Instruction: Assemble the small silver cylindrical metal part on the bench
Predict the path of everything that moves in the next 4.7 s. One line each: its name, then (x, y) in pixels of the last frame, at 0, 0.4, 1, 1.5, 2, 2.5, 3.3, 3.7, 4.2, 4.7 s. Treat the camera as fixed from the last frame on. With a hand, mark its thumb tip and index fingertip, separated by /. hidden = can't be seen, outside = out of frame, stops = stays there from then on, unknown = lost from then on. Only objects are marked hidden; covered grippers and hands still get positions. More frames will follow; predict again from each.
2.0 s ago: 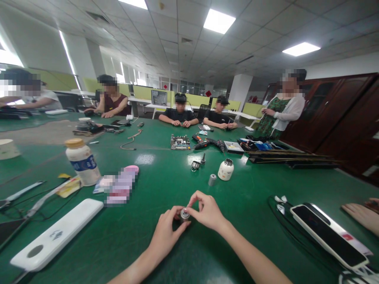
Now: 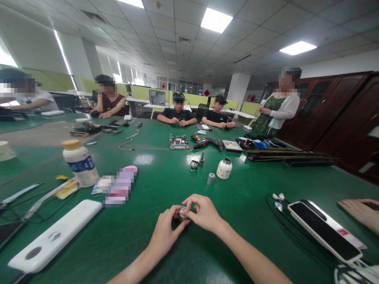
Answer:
left hand: (186, 221)/(185, 212) (187, 221)/(185, 212) (187, 221)/(186, 212) (186, 222)/(186, 210) (166, 235)/(173, 222) (159, 238)/(168, 237) (181, 211)/(187, 206) (183, 211)/(186, 197) (183, 216)/(181, 201) (184, 216)/(186, 207)
right hand: (185, 212)/(186, 213) (187, 207)/(190, 214) (183, 212)/(188, 213) (193, 193)/(189, 197) (179, 227)/(180, 209) (179, 225)/(181, 213) (176, 225)/(179, 214) (176, 225)/(180, 216) (186, 220)/(177, 210) (181, 212)/(180, 209)

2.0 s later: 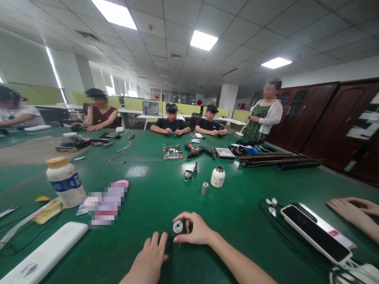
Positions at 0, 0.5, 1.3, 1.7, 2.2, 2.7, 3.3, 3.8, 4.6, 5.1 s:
left hand: (159, 256)/(167, 239) (150, 260)/(161, 257) (174, 226)/(180, 221) (176, 226)/(179, 211) (176, 232)/(174, 215) (178, 232)/(179, 222) stops
right hand: (173, 245)/(174, 224) (172, 242)/(175, 229) (169, 243)/(172, 230) (169, 243)/(174, 232) (179, 236)/(169, 226) (174, 228)/(173, 225) (184, 211)/(184, 214) (180, 216)/(184, 220) (175, 221)/(182, 219) (179, 215)/(188, 220)

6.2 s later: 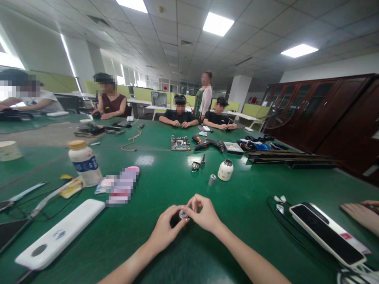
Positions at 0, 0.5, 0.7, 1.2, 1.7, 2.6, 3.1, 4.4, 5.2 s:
right hand: (182, 210)/(194, 213) (189, 200)/(201, 206) (188, 205)/(198, 210) (183, 211)/(193, 218) (181, 214)/(193, 219) (192, 203)/(200, 213) (185, 210)/(193, 223) (193, 203)/(197, 207) (185, 211)/(192, 217)

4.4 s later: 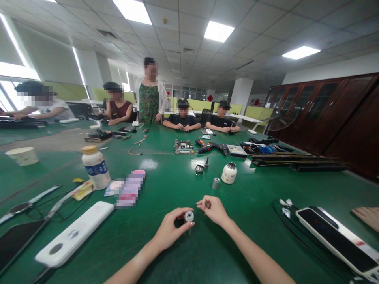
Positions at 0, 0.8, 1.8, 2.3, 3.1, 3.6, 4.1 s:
left hand: (193, 223)/(193, 211) (193, 224)/(193, 211) (194, 223)/(193, 211) (193, 224)/(194, 212) (190, 217)/(193, 213) (175, 209)/(177, 207) (187, 212)/(190, 208)
right hand: (197, 206)/(202, 210) (190, 213)/(197, 219) (194, 208)/(203, 211) (191, 214)/(199, 221) (191, 215)/(190, 209) (183, 232)/(188, 215) (183, 225)/(186, 214)

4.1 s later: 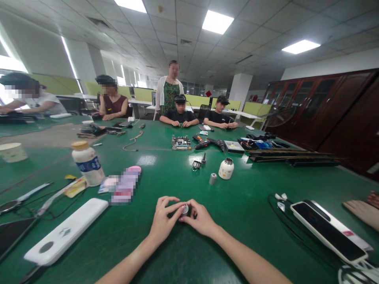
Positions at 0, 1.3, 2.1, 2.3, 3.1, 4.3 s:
small silver metal cylinder: (185, 211) (184, 202) (185, 203) (184, 204) (183, 205) (182, 206)
left hand: (183, 207)/(186, 204) (181, 199)/(182, 198) (173, 201)/(173, 201) (173, 197)/(174, 196) (183, 205)/(184, 202) (174, 202)/(174, 201)
right hand: (179, 220)/(182, 209) (178, 209)/(182, 201) (183, 211)/(185, 202) (183, 210)/(185, 201) (181, 214)/(181, 204) (180, 215)/(182, 205)

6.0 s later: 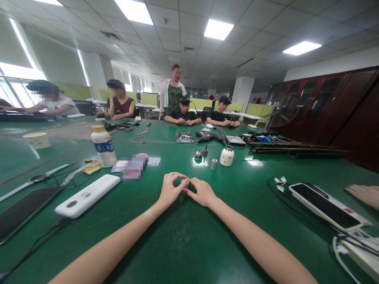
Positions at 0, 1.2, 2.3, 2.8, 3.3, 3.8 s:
right hand: (183, 191)/(185, 184) (183, 191)/(185, 185) (186, 190)/(183, 179) (187, 193)/(179, 182) (188, 193)/(184, 173) (190, 192)/(187, 184)

